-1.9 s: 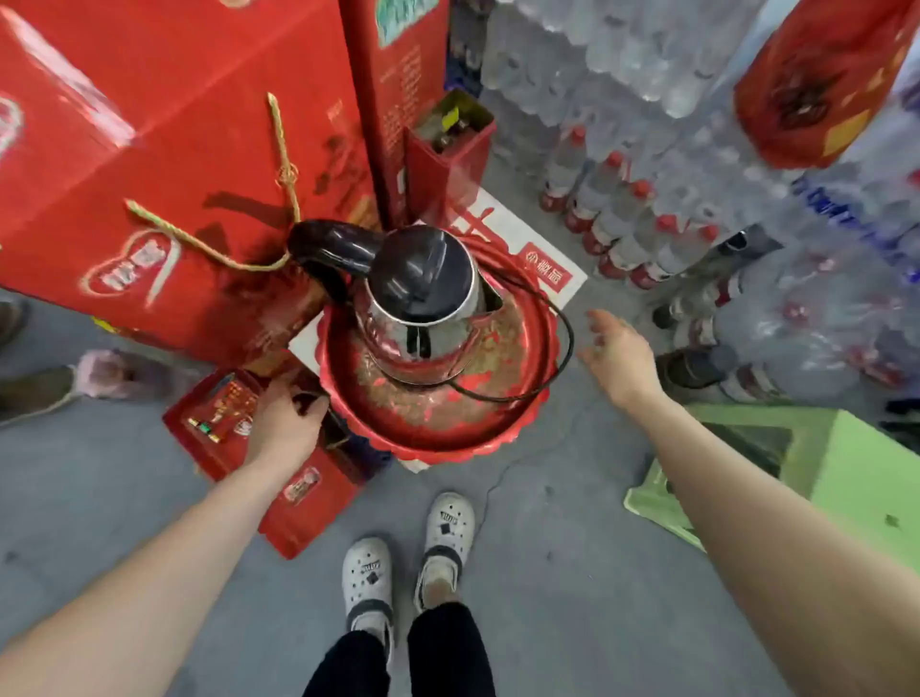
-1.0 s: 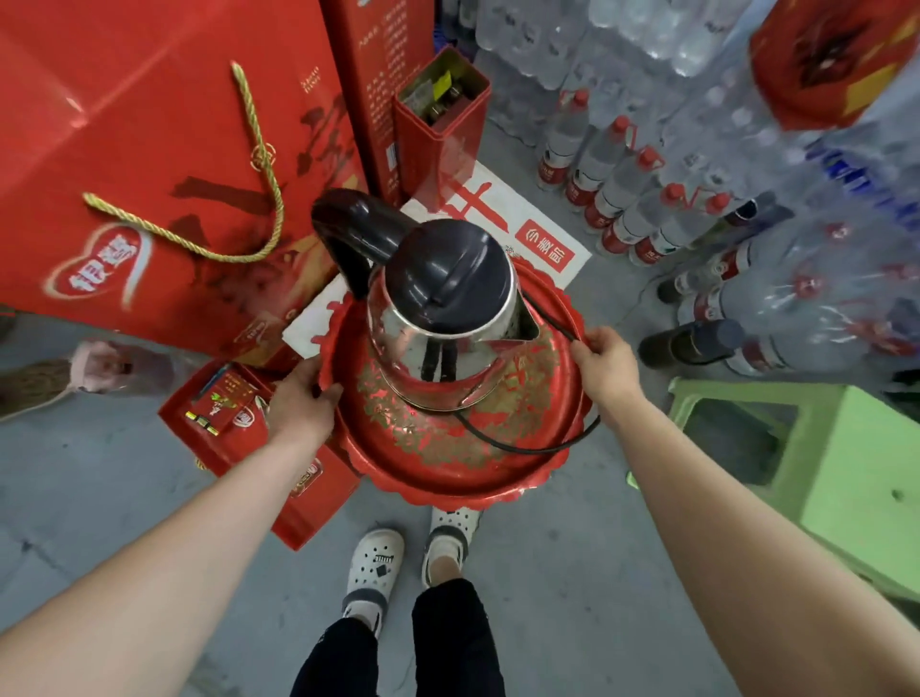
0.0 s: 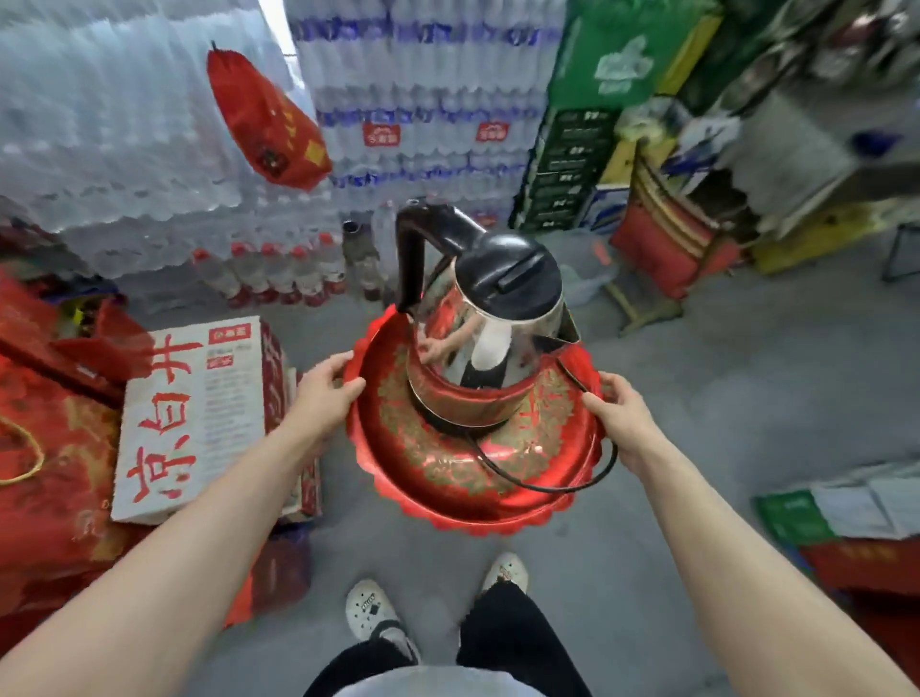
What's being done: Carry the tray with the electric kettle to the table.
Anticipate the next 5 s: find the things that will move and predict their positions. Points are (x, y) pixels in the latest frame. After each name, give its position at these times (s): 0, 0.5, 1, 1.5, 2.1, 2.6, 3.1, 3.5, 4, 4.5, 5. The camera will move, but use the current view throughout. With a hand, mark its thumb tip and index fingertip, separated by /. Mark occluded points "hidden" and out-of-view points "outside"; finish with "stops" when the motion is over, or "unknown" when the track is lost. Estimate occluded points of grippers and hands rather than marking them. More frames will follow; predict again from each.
round red tray: (473, 415) (743, 377) (895, 316) outside outside outside outside outside (904, 116) (911, 109) (910, 107)
steel electric kettle with black handle: (484, 328) (793, 292) outside outside outside outside outside outside (900, 90) (905, 87) outside
black kettle base with cord: (457, 420) (730, 371) (892, 308) outside outside outside outside hidden hidden hidden hidden
left hand: (358, 388)/(358, 359) (649, 309)/(650, 289) (824, 245)/(834, 230) outside outside outside outside outside/(912, 100) (873, 113)/(858, 110) (885, 102)/(869, 100) (916, 54)/(908, 48)
right hand: (583, 399)/(584, 381) (862, 403)/(866, 388) outside outside outside outside outside outside outside outside outside

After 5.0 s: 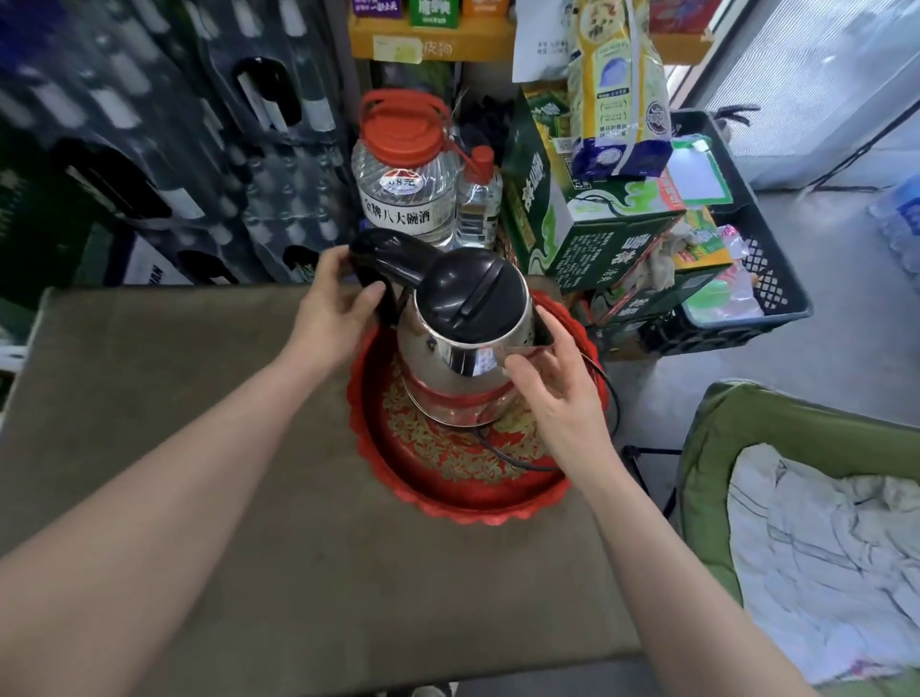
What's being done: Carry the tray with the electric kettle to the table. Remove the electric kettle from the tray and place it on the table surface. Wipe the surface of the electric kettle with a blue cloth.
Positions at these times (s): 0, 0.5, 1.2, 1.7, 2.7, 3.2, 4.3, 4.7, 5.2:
steel electric kettle with black handle: (463, 338) (446, 313) outside outside (7, 424) outside stops
blue cloth: (91, 599) (91, 599) (91, 599) (91, 599) (91, 599) (51, 622) outside outside outside
left hand: (380, 287)/(365, 256) (312, 274)/(292, 230) outside outside (48, 366)/(55, 337) (11, 430)/(69, 386) outside outside unknown
right hand: (509, 356)/(534, 308) (545, 288)/(530, 309) outside outside (132, 488)/(161, 441) (64, 632)/(77, 645) outside outside unknown

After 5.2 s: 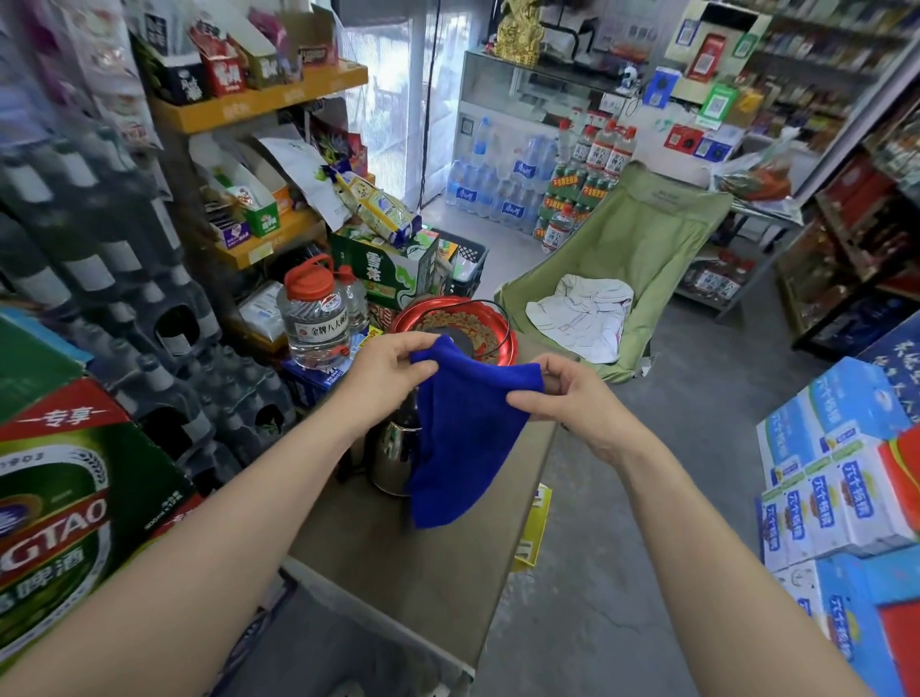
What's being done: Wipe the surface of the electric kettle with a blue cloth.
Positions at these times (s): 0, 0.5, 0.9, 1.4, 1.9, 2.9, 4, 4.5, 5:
steel electric kettle with black handle: (397, 444) (397, 444) (397, 444) (397, 444) (397, 444) (397, 444) (397, 444) (402, 435) (409, 468)
blue cloth: (463, 424) (495, 413) (458, 407) (475, 445) (472, 396) (468, 390) (447, 431) (436, 408) (429, 420)
left hand: (431, 367)/(450, 341) (468, 367)/(478, 372) (475, 381)/(467, 359) (462, 433)/(465, 401) (456, 331)/(456, 330) (419, 369)/(435, 353) (436, 411)/(443, 402) (356, 441)/(336, 411) (373, 455)/(373, 453)
right hand: (509, 399)/(515, 385) (525, 322)/(528, 315) (498, 406)/(504, 407) (509, 411)/(509, 396) (513, 340)/(515, 350) (511, 370)/(498, 344) (448, 411)/(457, 398) (434, 406)/(446, 399) (425, 439)/(439, 405)

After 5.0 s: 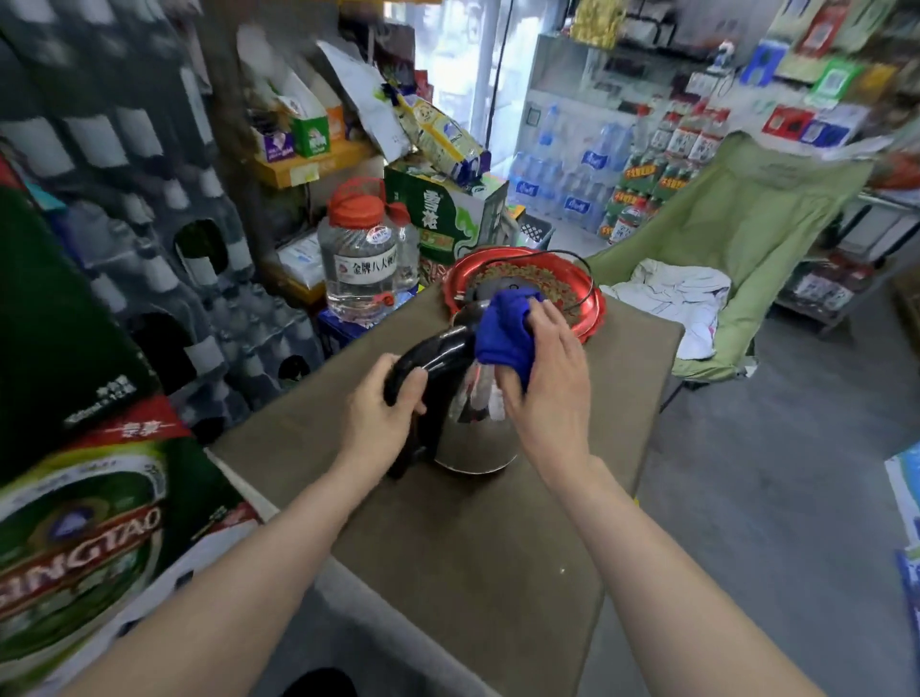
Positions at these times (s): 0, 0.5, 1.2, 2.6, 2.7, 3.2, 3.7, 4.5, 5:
steel electric kettle with black handle: (476, 391) (478, 634) outside (440, 641) (439, 641) (428, 564) (428, 518) (434, 599) (427, 602)
blue cloth: (507, 332) (564, 424) (500, 541) (524, 424) (532, 412) (474, 437) (550, 409) (506, 418) (499, 429)
left hand: (423, 365)/(420, 374) (428, 425)/(442, 440) (360, 483)/(402, 495) (326, 406)/(368, 446) (329, 402)/(371, 440) (317, 334)/(362, 401) (272, 326)/(331, 378) (345, 383)/(383, 424) (328, 388)/(373, 428)
right hand: (499, 362)/(524, 312) (553, 464)/(602, 395) (475, 549)/(488, 512) (504, 434)/(530, 370) (508, 422)/(532, 359) (450, 457)/(457, 402) (563, 415)/(589, 355) (501, 430)/(524, 379) (480, 451)/(498, 397)

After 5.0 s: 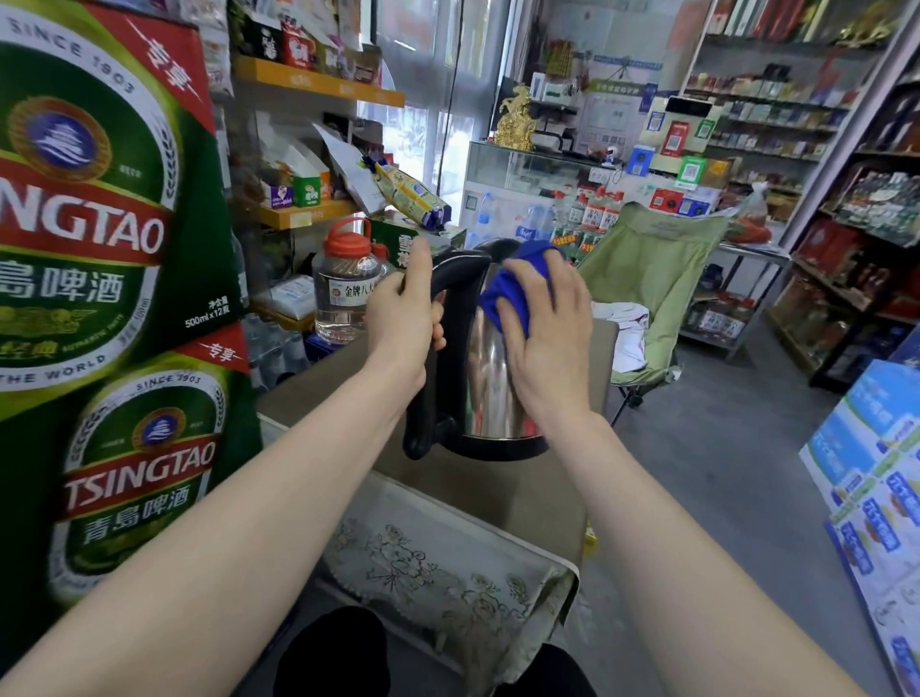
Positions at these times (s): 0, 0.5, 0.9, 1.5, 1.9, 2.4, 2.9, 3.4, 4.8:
steel electric kettle with black handle: (493, 354) (496, 355) (487, 368) (490, 374) (483, 381) (485, 383) (481, 423) (489, 388) (487, 350)
blue cloth: (515, 285) (545, 307) (535, 404) (564, 372) (564, 374) (542, 406) (468, 314) (345, 360) (470, 353)
left hand: (421, 238)/(436, 288) (415, 256)/(425, 305) (415, 296)/(423, 342) (446, 317)/(439, 353) (441, 346)/(426, 335) (449, 350)/(436, 337) (497, 309)/(487, 321) (336, 333)/(333, 330) (499, 400)/(497, 327)
right hand: (504, 299)/(512, 266) (543, 304)/(551, 275) (537, 400)/(552, 386) (566, 349)/(578, 342) (570, 351)/(580, 345) (549, 392)/(558, 384) (467, 327)/(479, 289) (408, 390)/(446, 380) (545, 302)/(550, 313)

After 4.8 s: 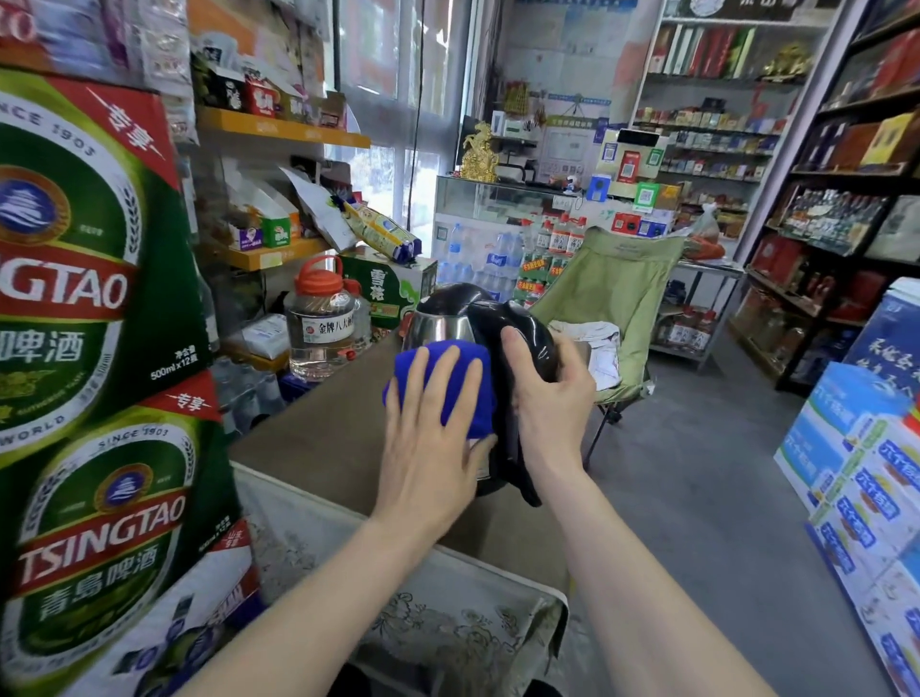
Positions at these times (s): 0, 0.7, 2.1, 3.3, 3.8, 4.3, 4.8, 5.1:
steel electric kettle with black handle: (457, 385) (470, 422) (480, 392) (470, 423) (470, 391) (461, 364) (476, 350) (474, 361)
blue cloth: (443, 387) (462, 403) (459, 364) (473, 330) (425, 374) (473, 388) (450, 414) (412, 330)
left hand: (474, 431)/(468, 359) (451, 449)/(475, 378) (465, 393)/(452, 323) (458, 353)/(482, 300) (426, 390)/(407, 333) (469, 420)/(508, 362) (421, 448)/(484, 393) (409, 333)/(388, 296)
right hand: (511, 333)/(517, 343) (521, 389)/(533, 374) (534, 330)/(548, 327) (501, 350)/(522, 335) (529, 313)/(546, 321) (536, 287)/(548, 306) (555, 278)/(570, 295) (555, 290)/(565, 304)

